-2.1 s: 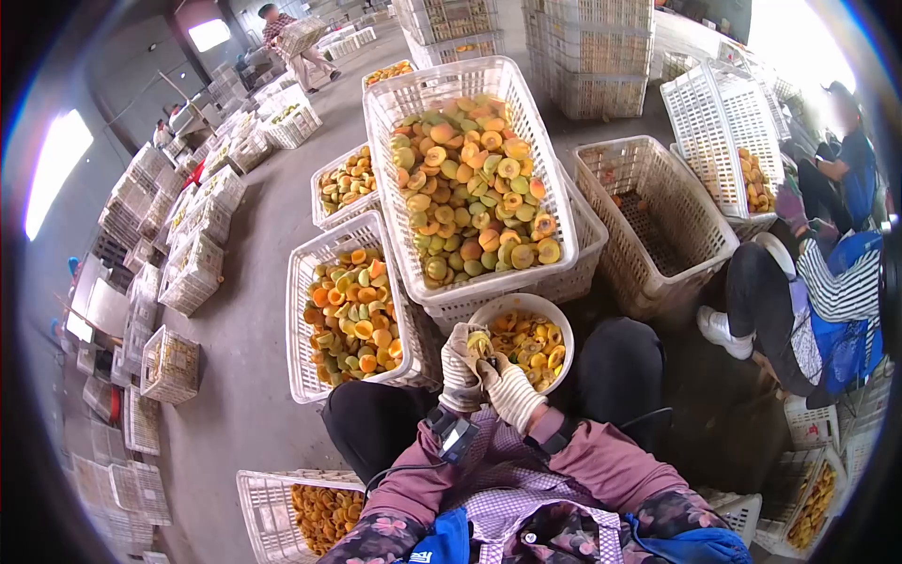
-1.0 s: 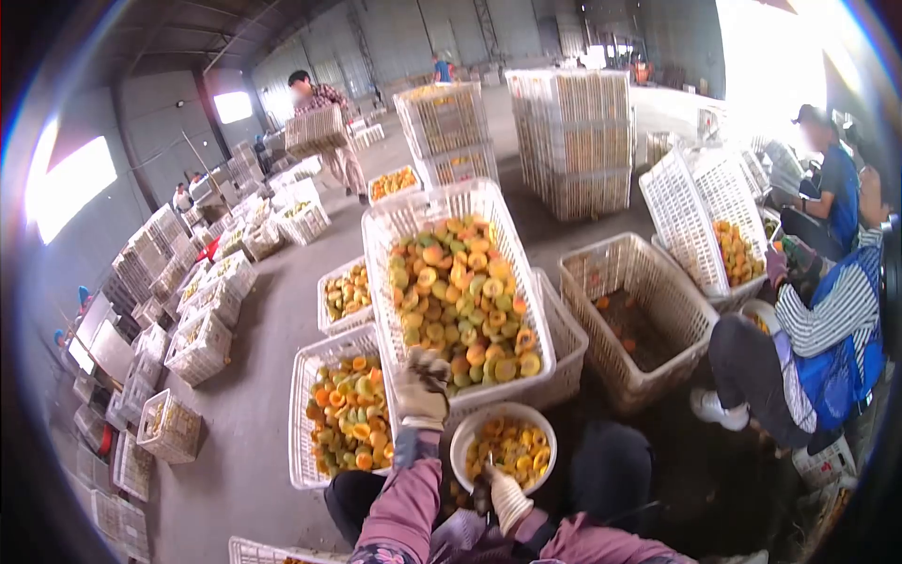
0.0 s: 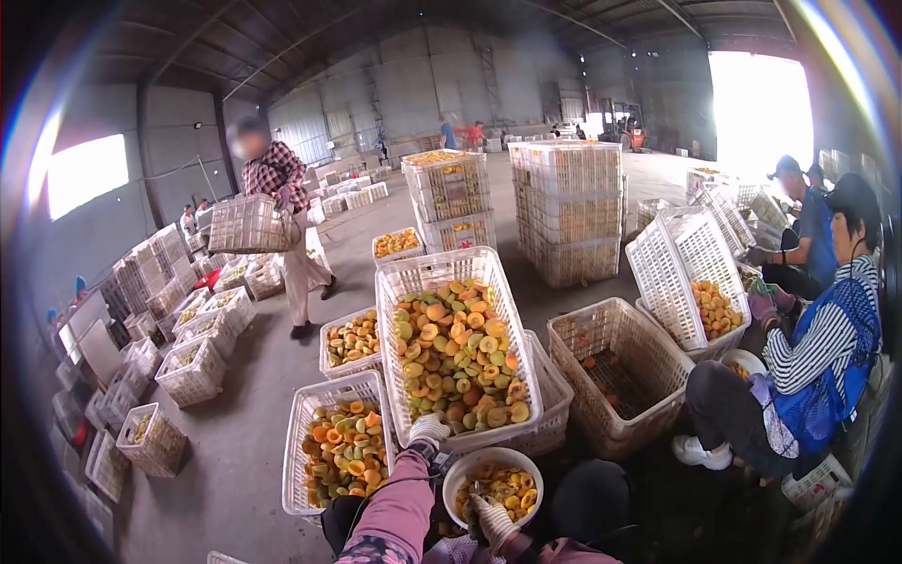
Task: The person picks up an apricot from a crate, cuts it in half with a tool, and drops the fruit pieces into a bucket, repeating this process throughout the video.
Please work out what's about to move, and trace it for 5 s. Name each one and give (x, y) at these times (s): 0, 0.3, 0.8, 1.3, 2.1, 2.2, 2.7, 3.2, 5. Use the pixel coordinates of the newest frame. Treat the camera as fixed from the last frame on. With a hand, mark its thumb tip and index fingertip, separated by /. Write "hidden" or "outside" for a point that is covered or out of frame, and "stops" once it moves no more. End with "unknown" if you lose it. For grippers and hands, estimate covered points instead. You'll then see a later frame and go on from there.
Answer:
metal pitting tool: (475, 489) (486, 482) (463, 407) (469, 381) (439, 469) (441, 472) (466, 477) (480, 466) (464, 493)
orange apricot half: hidden (451, 427) (440, 420) (400, 403) (430, 453) (431, 455) hidden hidden hidden
left hand: (448, 427)/(441, 416) (452, 433)/(452, 419) (452, 434)/(446, 413) (412, 405)/(411, 402) (416, 435)/(432, 443) (421, 435)/(435, 447) (402, 393)/(411, 401) (464, 412)/(469, 407) (459, 454)/(477, 469)
right hand: (472, 496)/(469, 504) (474, 490)/(472, 490) (449, 411)/(447, 420) (451, 385)/(459, 389) (438, 477)/(444, 470) (437, 480)/(442, 473) (466, 479)/(457, 494) (474, 470)/(465, 474) (454, 497)/(458, 503)

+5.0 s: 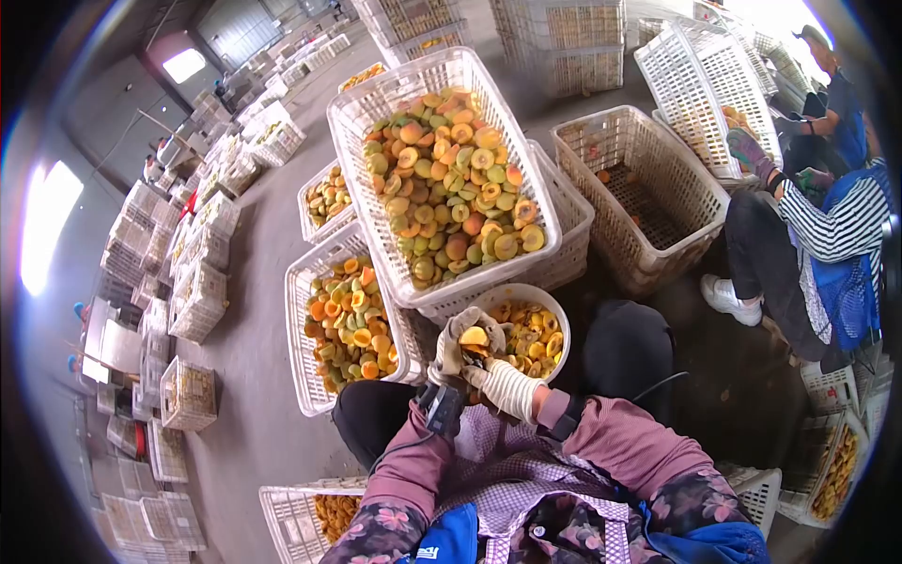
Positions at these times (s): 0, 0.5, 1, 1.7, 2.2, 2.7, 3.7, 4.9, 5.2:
metal pitting tool: (476, 360) (509, 329) (515, 312) (470, 343) (478, 356) (483, 360) (477, 382) (497, 322) (482, 338)
green apricot half: hidden hidden (478, 296) (456, 336) (463, 342) (474, 344) (474, 369) hidden hidden
pale green apricot half: hidden hidden hidden hidden hidden hidden hidden (486, 295) (469, 330)
left hand: (462, 313)/(488, 328) (509, 246)/(504, 237) (482, 300)/(471, 273) (435, 321)/(451, 322) (445, 332)/(460, 332) (457, 333)/(471, 332) (474, 340)/(480, 354) (473, 284)/(490, 276) (457, 324)/(467, 313)
right hand: (465, 368)/(471, 372) (504, 336)/(495, 351) (508, 323)/(504, 332) (468, 354)/(487, 346) (466, 367)/(477, 361) (475, 376)/(476, 363) (461, 391)/(458, 379) (493, 333)/(495, 329) (476, 351)/(487, 337)

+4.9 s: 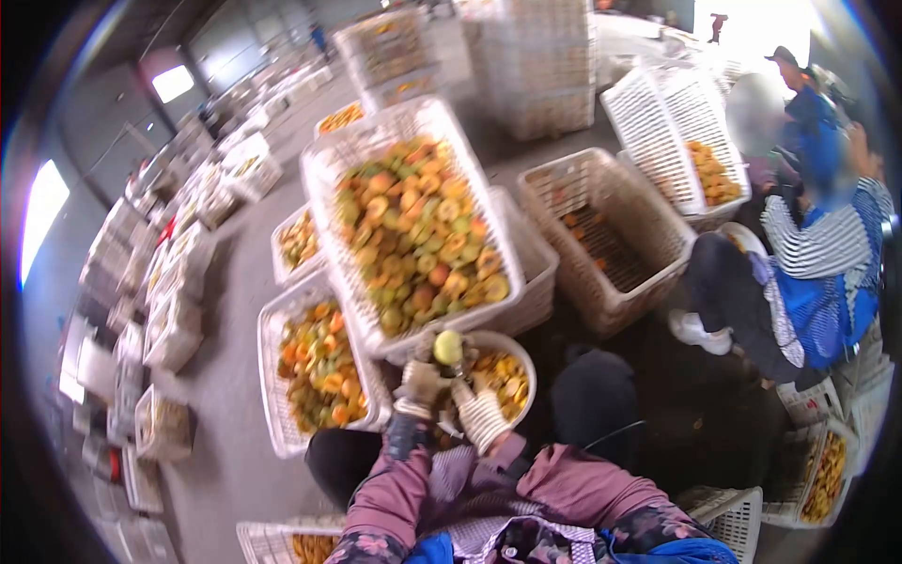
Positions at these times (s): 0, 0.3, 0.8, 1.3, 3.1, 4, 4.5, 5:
metal pitting tool: (459, 372) (446, 387) (442, 406) (448, 406) hidden hidden hidden (449, 403)
pale green apricot half: (448, 347) (434, 379) (434, 395) (435, 395) hidden hidden hidden hidden
left hand: (436, 337)/(452, 329) (422, 374)/(432, 362) (444, 400)/(434, 378) (444, 392)/(443, 384) (453, 291)/(450, 278) (553, 387)/(556, 365) (443, 375)/(456, 363) (414, 381)/(434, 388)
right hand: (456, 383)/(459, 378) (440, 399)/(451, 385) (443, 415)/(456, 408) (444, 425)/(451, 410) (467, 375)/(463, 379) (466, 398)/(468, 381) (450, 421)/(447, 403) (445, 412)/(456, 401)

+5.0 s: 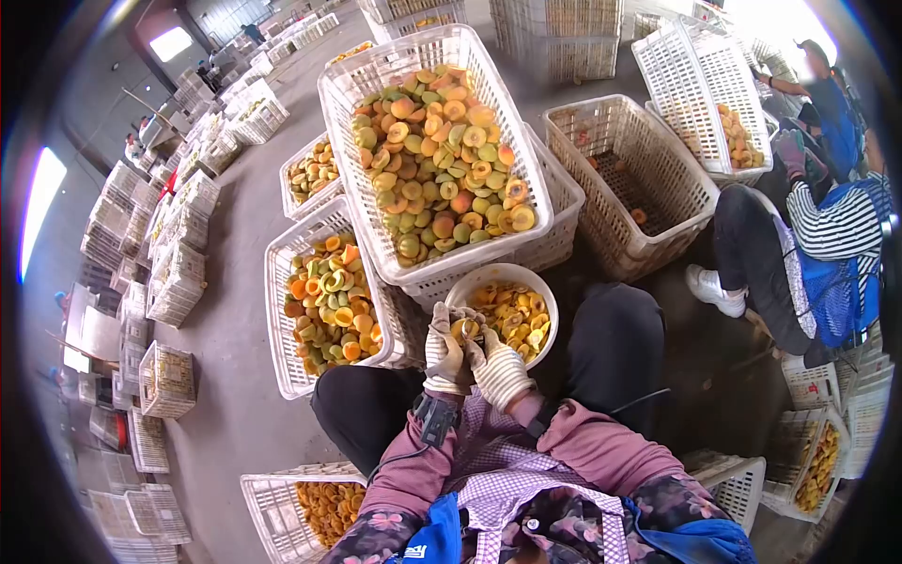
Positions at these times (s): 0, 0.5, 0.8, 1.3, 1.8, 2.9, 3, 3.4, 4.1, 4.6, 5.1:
metal pitting tool: (475, 334) (470, 349) (469, 356) (486, 336) (479, 334) (482, 330) (480, 333) (482, 337) (472, 346) (472, 349) (479, 332)
yellow apricot half: (464, 330) (471, 338) (478, 343) hidden hidden hidden hidden hidden hidden hidden hidden
yellow-green apricot half: hidden hidden hidden hidden hidden (472, 317) (474, 320) (475, 325) (474, 334) (477, 337) hidden
left hand: (439, 309)/(461, 316) (450, 318)/(467, 330) (469, 316)/(476, 334) (391, 262)/(382, 253) (458, 246)/(454, 232) (446, 291)/(465, 287) (446, 294)/(468, 293) (452, 298)/(463, 288) (456, 303)/(472, 323) (473, 312)/(479, 313) (421, 254)/(411, 247)
right hand: (471, 344)/(481, 333) (463, 365)/(460, 354) (463, 365)/(462, 353) (487, 338)/(482, 362) (475, 342)/(469, 360) (477, 339)/(483, 335) (476, 340)/(482, 335) (474, 346)/(481, 339) (471, 358)/(471, 345) (464, 366)/(463, 360) (480, 335)/(472, 358)

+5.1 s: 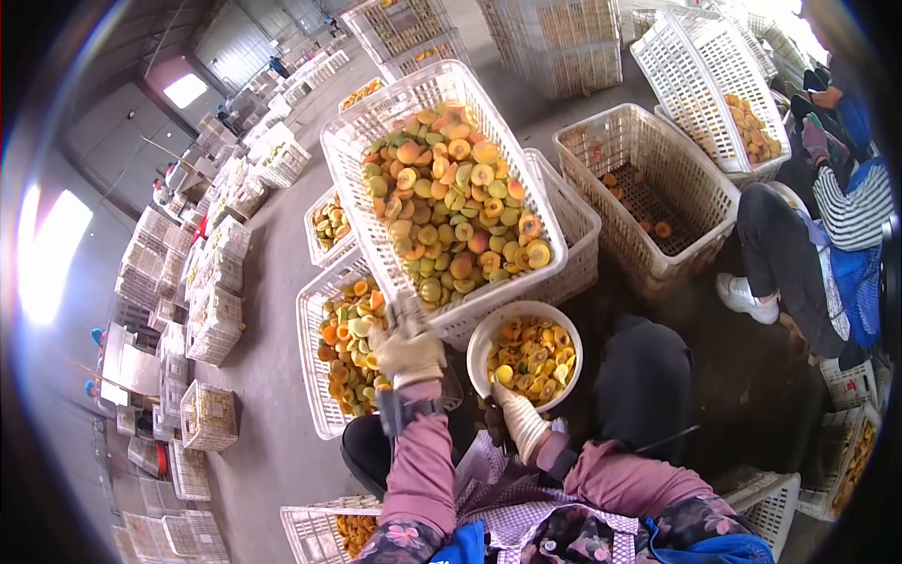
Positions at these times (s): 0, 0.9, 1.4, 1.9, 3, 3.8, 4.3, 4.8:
left hand: (433, 306)/(425, 299) (477, 285)/(469, 275) (482, 290)/(477, 273) (473, 340)/(496, 338) (477, 367)/(476, 347) (489, 379)/(496, 364) (386, 302)/(405, 286) (458, 280)/(454, 279)
right hand: (494, 382)/(488, 404) (496, 388)/(494, 403) (494, 390)/(492, 402) (491, 393)/(490, 376) (501, 382)/(487, 376) (499, 398)/(493, 405) (491, 392)/(491, 413) (489, 391)/(485, 403)

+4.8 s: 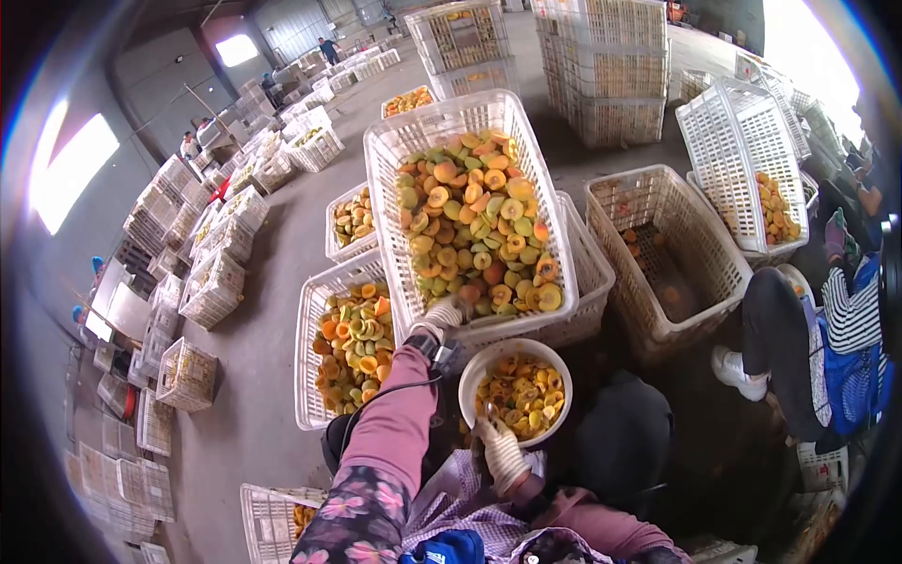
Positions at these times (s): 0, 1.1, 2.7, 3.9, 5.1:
metal pitting tool: (489, 412) (498, 415) (487, 417) (485, 415) (454, 439)
yellow apricot half: hidden hidden hidden (476, 407) (451, 419)
left hand: (468, 306)/(464, 304) (485, 399)/(494, 385) (453, 296)/(457, 289) (458, 397)/(481, 390) (446, 393)/(459, 393)
right hand: (479, 419)/(473, 430) (487, 419)/(481, 416) (484, 421)/(480, 436) (475, 424)/(479, 411) (453, 447)/(453, 458)

